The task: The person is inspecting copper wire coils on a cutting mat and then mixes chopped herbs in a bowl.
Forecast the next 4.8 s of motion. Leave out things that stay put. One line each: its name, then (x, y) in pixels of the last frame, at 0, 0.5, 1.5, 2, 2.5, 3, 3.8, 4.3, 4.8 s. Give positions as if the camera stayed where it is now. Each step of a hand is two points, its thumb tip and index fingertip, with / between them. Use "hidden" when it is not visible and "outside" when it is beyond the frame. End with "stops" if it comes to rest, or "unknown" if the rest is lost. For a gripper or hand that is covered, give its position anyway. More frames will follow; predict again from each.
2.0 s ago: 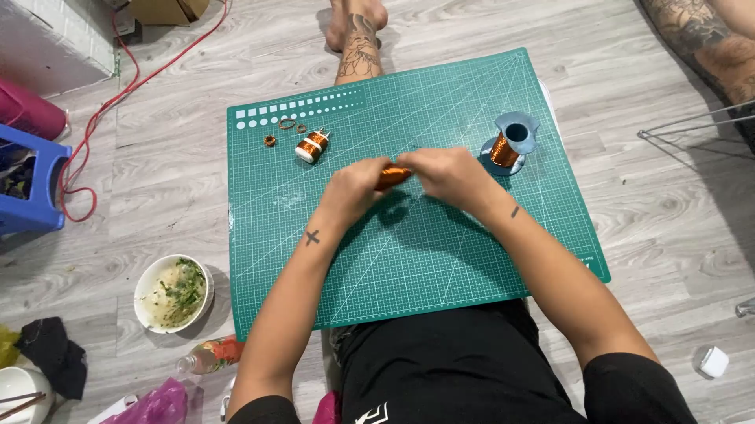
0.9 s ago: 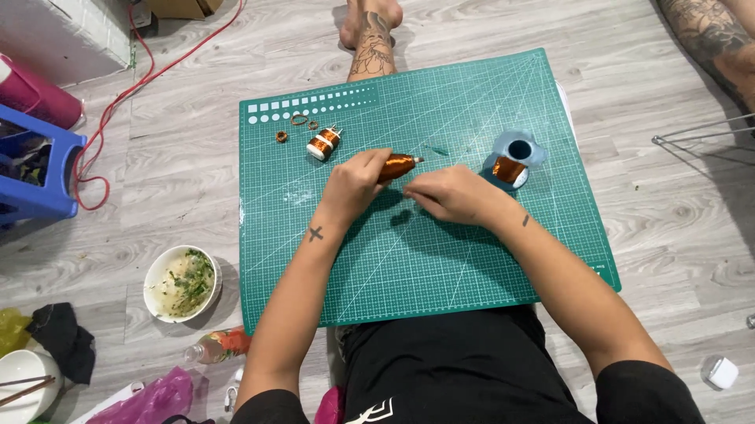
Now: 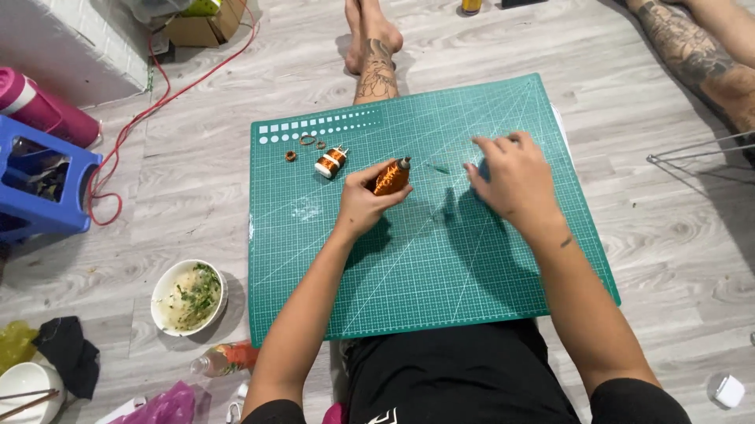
tapered copper wire coil on a metal shaft: (390, 178) (339, 136) (188, 160) (373, 175) (309, 166) (318, 167) (329, 165) (338, 167) (314, 173)
blue spool of copper wire: (493, 187) (479, 198) (498, 170) (502, 159) stops
left hand: (413, 195)/(400, 163) (360, 147)/(352, 135) (212, 157)/(201, 161) (398, 191)/(384, 154) (334, 174)/(322, 155) (343, 177)/(334, 155) (355, 175)/(343, 147) (365, 182)/(351, 144) (341, 182)/(323, 146)
right hand: (473, 166)/(477, 138) (462, 201)/(476, 131) (486, 177)/(484, 125) (397, 197)/(378, 163) (550, 153)/(547, 143) (478, 142)/(473, 137) (502, 54)/(499, 64) (500, 29)/(495, 39) (527, 50)/(535, 54)

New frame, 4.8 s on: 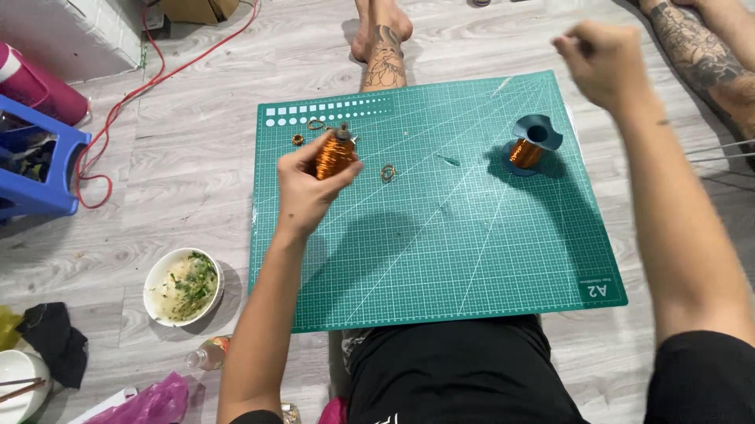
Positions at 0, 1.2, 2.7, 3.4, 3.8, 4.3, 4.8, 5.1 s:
tapered copper wire coil on a metal shaft: (334, 157) (417, 234) (408, 238) (429, 249) (416, 223) (421, 171) (409, 150) (395, 143)
blue spool of copper wire: (530, 146) (530, 146) (530, 146) (530, 146) (530, 146) (530, 146) (515, 150) (500, 149)
left hand: (361, 167)/(344, 129) (433, 262)/(441, 218) (402, 244)/(404, 225) (414, 251)/(420, 234) (398, 231)/(405, 211) (408, 183)/(411, 161) (427, 165)/(414, 134) (421, 155)/(414, 137)
right hand: (556, 39)/(564, 44) (457, 261)/(466, 198) (441, 284)/(420, 282) (457, 227)/(447, 230) (445, 238)/(441, 243) (445, 198)/(439, 197) (453, 162)/(452, 165) (478, 158)/(479, 142)

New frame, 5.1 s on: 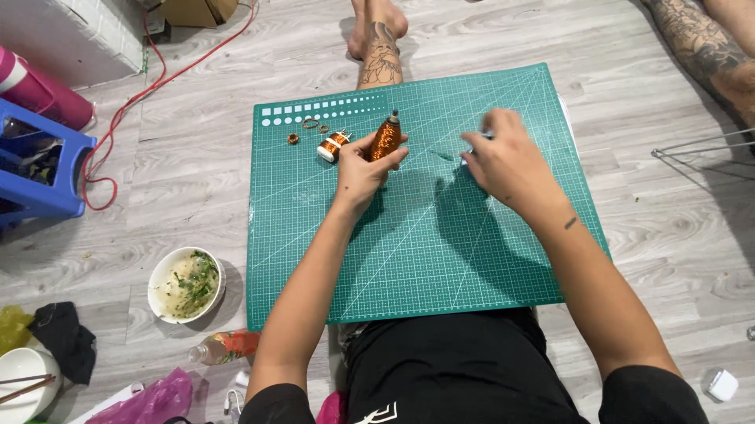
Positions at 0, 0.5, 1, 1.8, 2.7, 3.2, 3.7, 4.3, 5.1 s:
tapered copper wire coil on a metal shaft: (385, 139) (331, 119) (165, 110) (396, 140) (393, 158) (380, 146) (323, 122) (241, 120) (283, 124)
blue spool of copper wire: (485, 141) (484, 185) (511, 173) (525, 141) stops
small loose ring of copper wire: hidden hidden hidden hidden (419, 179) (426, 189) (445, 161) (473, 119) (335, 123)
left hand: (411, 150)/(403, 133) (351, 124)/(344, 118) (191, 110)/(184, 110) (416, 160)/(404, 128) (410, 177)/(403, 142) (402, 163)/(398, 148) (343, 126)/(341, 125) (252, 113)/(251, 109) (303, 131)/(298, 121)
right hand: (469, 153)/(469, 137) (457, 191)/(468, 129) (490, 189)/(490, 121) (420, 158)/(404, 142) (431, 171)/(423, 177) (426, 181)/(423, 163) (433, 191)/(435, 189) (479, 112)/(478, 109) (335, 107)/(334, 114)

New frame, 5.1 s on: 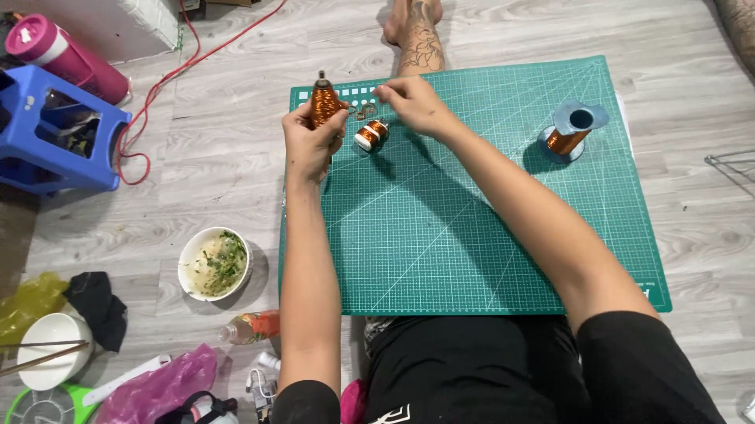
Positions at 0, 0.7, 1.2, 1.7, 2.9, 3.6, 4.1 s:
tapered copper wire coil on a metal shaft: (326, 104) (435, 138) (455, 161) (433, 137) (450, 149) (467, 173) (446, 134)
blue spool of copper wire: (571, 133) (571, 133) (571, 133) (571, 133) (571, 133) (571, 133) (541, 133)
left hand: (346, 112)/(341, 100) (435, 160)/(439, 123) (465, 174)/(475, 135) (443, 154)/(438, 122) (468, 164)/(465, 131) (455, 183)/(473, 149) (471, 147)/(457, 118)
right hand: (378, 88)/(374, 95) (468, 172)/(447, 167) (482, 160)/(465, 148) (471, 168)/(458, 166) (483, 154)/(470, 149) (490, 128)/(493, 135) (517, 139)/(525, 118)

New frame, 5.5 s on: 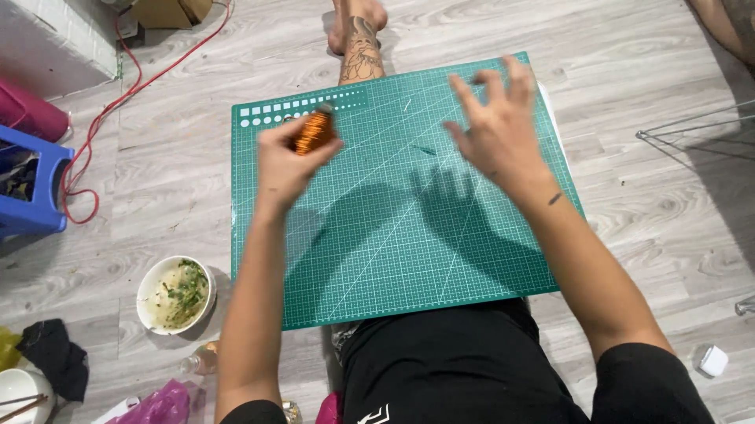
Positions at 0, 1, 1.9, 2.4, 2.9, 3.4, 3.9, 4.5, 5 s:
tapered copper wire coil on a metal shaft: (313, 132) (412, 183) (394, 166) (400, 178) (403, 187) (395, 184) (378, 161) (403, 182) (400, 178)
blue spool of copper wire: hidden (496, 122) (496, 122) (496, 122) (496, 122) (496, 122) (467, 145) (454, 152) (444, 158)
left hand: (342, 147)/(328, 115) (403, 197)/(409, 167) (399, 176)/(394, 151) (402, 187)/(403, 164) (401, 193)/(407, 171) (387, 194)/(399, 166) (391, 172)/(384, 140) (395, 195)/(410, 164) (413, 192)/(419, 160)
right hand: (445, 117)/(452, 75) (417, 143)/(413, 144) (429, 175)/(424, 175) (430, 153)/(422, 156) (425, 146)/(419, 146) (414, 164)/(411, 163) (413, 171)/(417, 169) (415, 157)/(422, 160) (430, 164)/(429, 150)

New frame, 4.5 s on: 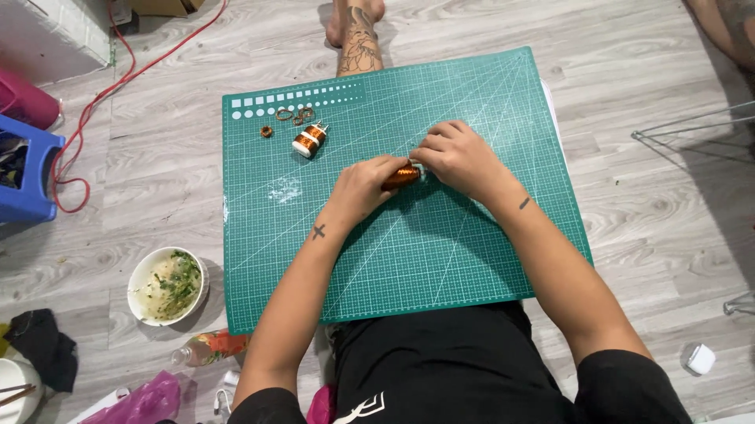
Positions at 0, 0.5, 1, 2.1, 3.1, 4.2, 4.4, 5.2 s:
tapered copper wire coil on a metal shaft: (399, 178) (397, 173) (365, 144) (174, 117) (393, 167) (381, 162) (400, 182) (397, 182)
blue spool of copper wire: (452, 148) (441, 154) (432, 164) (481, 134) (507, 138) stops
left hand: (391, 191)/(406, 159) (409, 188)/(416, 156) (386, 158)/(374, 128) (226, 122)/(204, 104) (386, 182)/(396, 152) (380, 171)/(388, 146) (389, 191)/(406, 169) (400, 194)/(409, 168)
right hand: (411, 152)/(418, 156) (426, 160)/(426, 145) (408, 178)/(409, 128) (462, 122)/(464, 74) (417, 135)/(416, 135) (403, 169)/(396, 173) (420, 135)/(407, 138) (420, 159)/(411, 160)

